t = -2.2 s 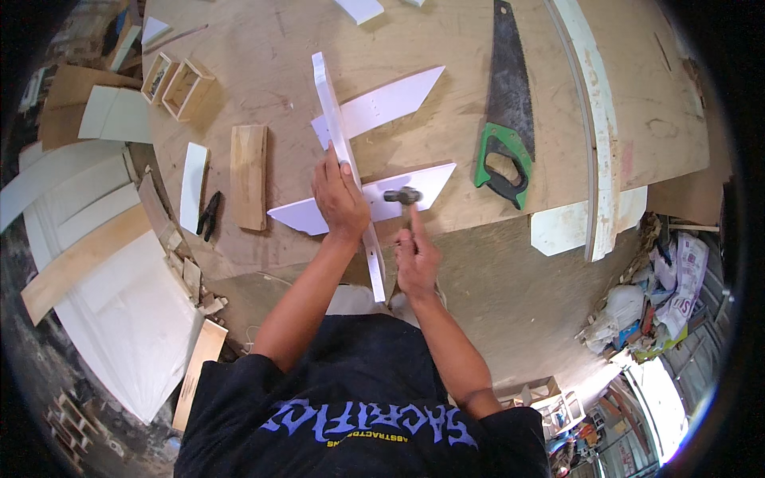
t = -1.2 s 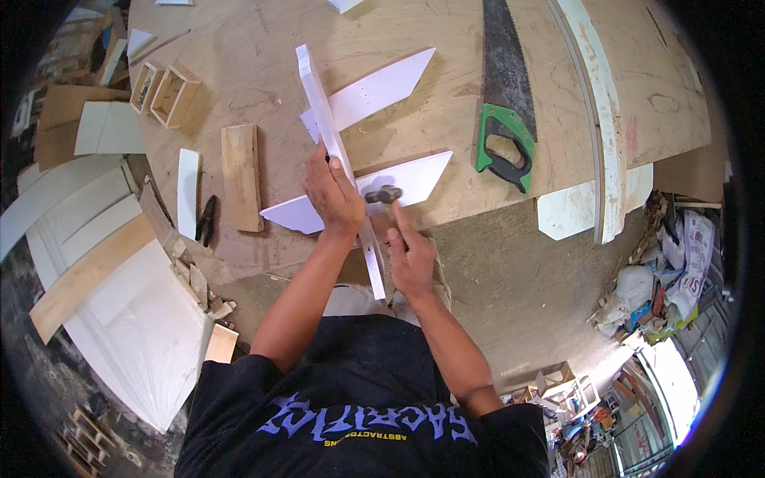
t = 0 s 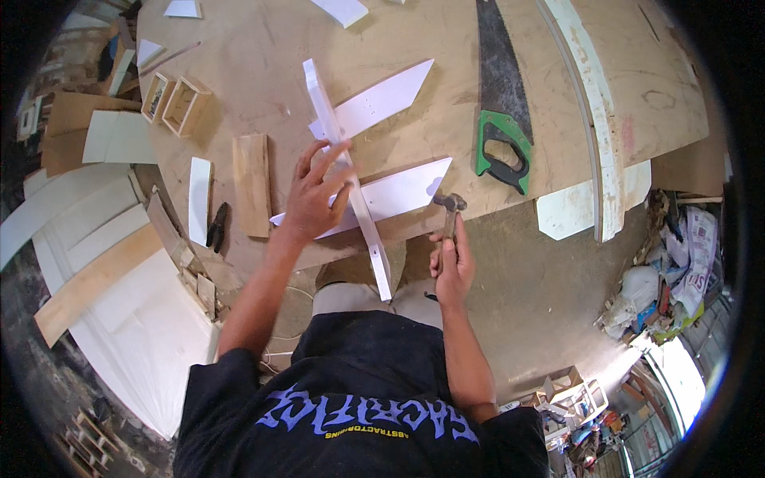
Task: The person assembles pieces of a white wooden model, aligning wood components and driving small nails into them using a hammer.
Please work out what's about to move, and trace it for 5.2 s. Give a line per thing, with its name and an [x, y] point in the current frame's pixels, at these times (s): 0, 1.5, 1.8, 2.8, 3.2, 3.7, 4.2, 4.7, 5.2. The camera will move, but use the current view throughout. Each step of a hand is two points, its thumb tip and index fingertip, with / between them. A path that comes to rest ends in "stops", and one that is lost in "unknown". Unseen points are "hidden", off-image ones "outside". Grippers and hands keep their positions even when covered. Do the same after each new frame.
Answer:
white wooden model airplane: [359, 203] [384, 201] [386, 202] [371, 203] [371, 203] [377, 202] stops
small wooden-handled hammer: [449, 220] [369, 233] [362, 240] [415, 301] [426, 200] [408, 189] [462, 160] [479, 158] [453, 102]
left hand: [346, 185]/[348, 156] [379, 198]/[392, 193] [379, 197]/[394, 195] [334, 204]/[339, 187] [326, 240]/[314, 215] [372, 235]/[358, 195] [375, 227]/[360, 188] [374, 227]/[364, 189] [380, 226]/[360, 186]
right hand: [447, 240]/[454, 217] [376, 263]/[373, 237] [371, 263]/[368, 242] [390, 298]/[404, 296] [405, 227]/[428, 221] [393, 222]/[407, 204] [441, 175]/[462, 161] [448, 174]/[460, 166] [450, 125]/[462, 100]

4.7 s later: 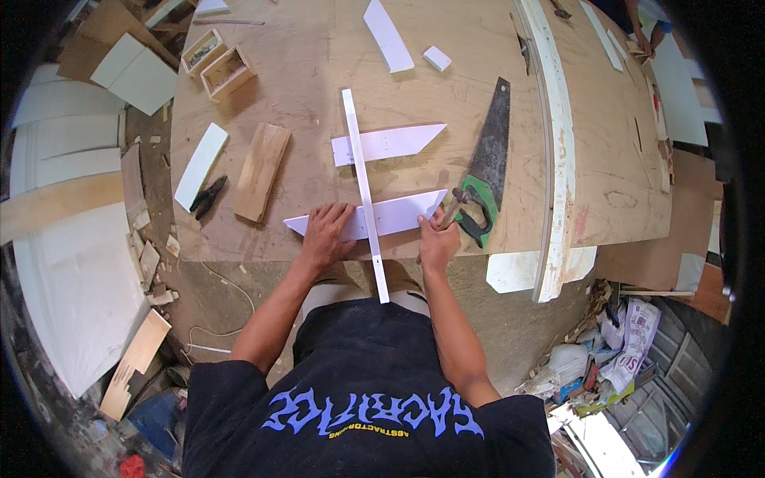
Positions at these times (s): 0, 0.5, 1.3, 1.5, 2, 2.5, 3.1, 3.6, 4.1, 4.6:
white wooden model airplane: [369, 220] [369, 218] [365, 227] [354, 226] [327, 214] [328, 217] [295, 230] [225, 295] [199, 334] [246, 297]
small wooden-handled hammer: [452, 210] [449, 161] [453, 166] stops
left hand: [348, 242]/[352, 207] [353, 243]/[350, 203] [354, 256]/[346, 213] [346, 258]/[337, 212] [326, 243]/[312, 196] [319, 242]/[313, 189] [243, 213]/[229, 193] [155, 227]/[178, 148] [141, 289]/[142, 208] [196, 274]/[203, 187]
right hand: [423, 216]/[434, 213] [439, 178]/[455, 161] [403, 249]/[389, 202] [398, 249]/[384, 198] [380, 230]/[355, 175] [376, 230]/[364, 175] [338, 234]/[357, 187] [285, 274]/[314, 227] [269, 295]/[295, 248] [292, 277]/[311, 221]

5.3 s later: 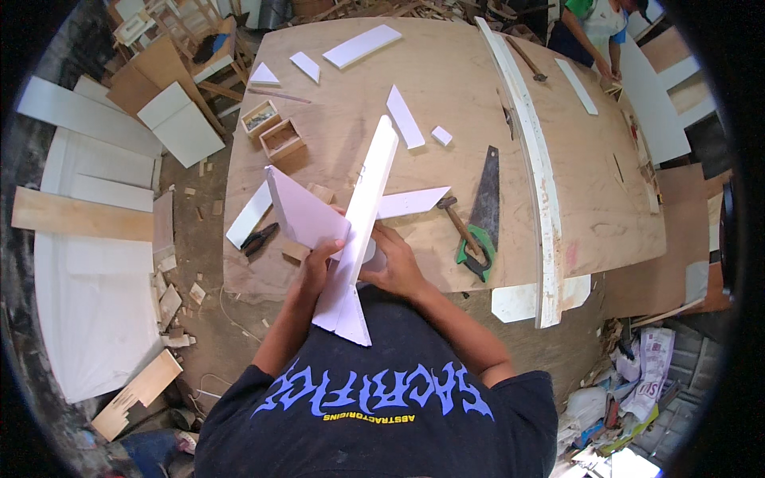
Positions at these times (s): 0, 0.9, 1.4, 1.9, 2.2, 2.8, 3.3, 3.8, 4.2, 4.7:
white wooden model airplane: [357, 237] [366, 240] [360, 248] [357, 240] [356, 246] [349, 243] [348, 246] [346, 247] [344, 241] [344, 249]
small wooden-handled hammer: [459, 223] [436, 225] [379, 240] [379, 235] [371, 238] [369, 236] [364, 237] [359, 243] [366, 236] [357, 244]
left hand: [340, 243]/[342, 216] [359, 227]/[362, 215] [361, 228]/[359, 216] [351, 233]/[350, 210] [349, 232]/[346, 208] [349, 235]/[339, 213] [344, 242]/[335, 216] [340, 241]/[332, 214] stops
right hand: [360, 269]/[366, 228] [434, 231]/[433, 224] [385, 249]/[380, 230] [382, 245]/[377, 230] [376, 249]/[370, 229] [371, 252]/[366, 229] [368, 251]/[364, 230] stops

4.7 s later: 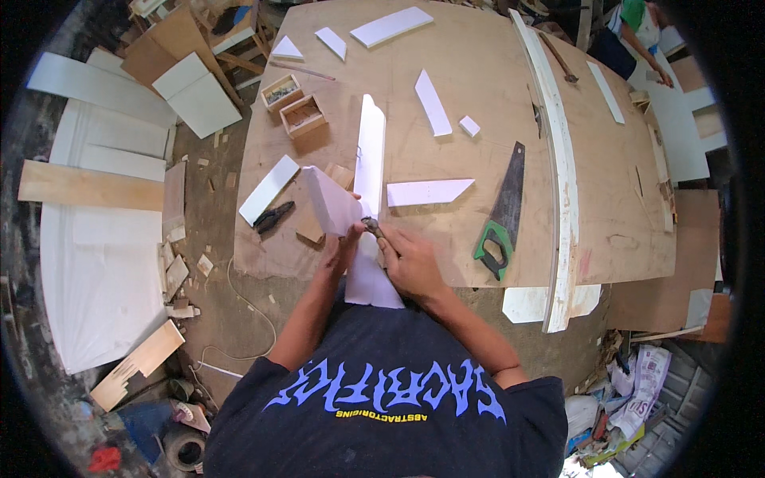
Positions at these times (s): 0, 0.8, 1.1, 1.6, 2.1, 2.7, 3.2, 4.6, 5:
white wooden model airplane: [362, 235] [336, 211] [318, 214] [310, 233] [306, 229] [348, 230] [365, 276] [364, 300] [379, 306]
small wooden-handled hammer: [378, 233] [393, 234] [421, 238] [409, 251] [402, 253] [428, 244] [417, 246] [405, 307] [413, 323]
left hand: [358, 226]/[350, 199] [283, 220]/[309, 183] [287, 222]/[301, 175] [284, 244]/[297, 186] [295, 242]/[326, 227] [351, 251]/[363, 256] [364, 294]/[372, 287] [371, 307]/[377, 309] [377, 305]/[380, 307]
right hand: [383, 242]/[379, 219] [375, 243]/[383, 232] [395, 239]/[410, 224] [384, 234]/[406, 229] [371, 233]/[393, 221] [405, 222]/[418, 213] [387, 250]/[388, 241] [379, 306]/[387, 298] [390, 313]/[403, 308]

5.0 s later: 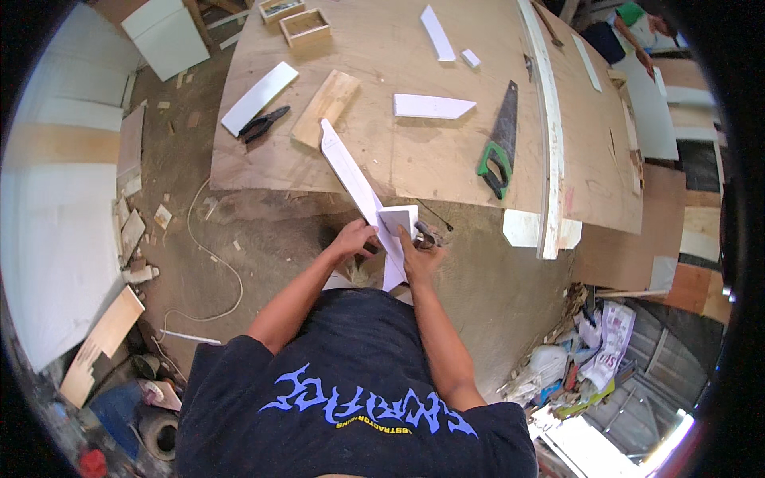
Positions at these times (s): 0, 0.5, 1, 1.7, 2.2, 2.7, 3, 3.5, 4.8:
white wooden model airplane: [381, 226] [377, 212] [387, 213] [380, 203] [383, 211] [400, 219] [405, 213] [379, 216] [381, 200]
small wooden-handled hammer: [424, 239] [409, 228] [419, 243] [406, 241] [424, 242] [435, 266] [421, 266] [426, 265] [432, 214]
left hand: [376, 227]/[377, 231] [368, 206]/[372, 214] [381, 218]/[383, 225] [368, 202]/[382, 182] [361, 208]/[380, 189] [377, 204]/[406, 189] [380, 223]/[379, 194] [333, 256]/[344, 232] [338, 209]/[349, 182]
right hand: [399, 229]/[413, 223] [391, 215]/[403, 214] [400, 225]/[412, 226] [392, 222]/[402, 222] [402, 229]/[415, 229] [412, 267]/[423, 264] [400, 261]/[407, 256] [414, 253]/[415, 250] [415, 207]/[423, 214]

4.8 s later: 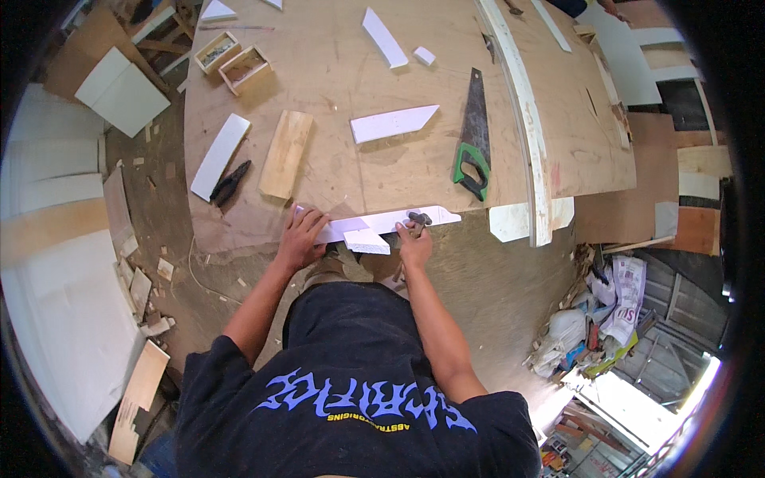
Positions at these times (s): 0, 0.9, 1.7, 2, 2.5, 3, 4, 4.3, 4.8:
small wooden-handled hammer: [417, 228] [434, 239] [370, 222] [365, 223] [368, 225] stops
left hand: [323, 245]/[328, 217] [376, 248]/[346, 249] [374, 240]/[347, 243] [374, 240]/[346, 243] [375, 241]/[346, 246] stops
right hand: [399, 224]/[408, 229] [421, 229]/[419, 233] [380, 226]/[362, 215] [379, 227]/[360, 216] [380, 228]/[363, 218] stops

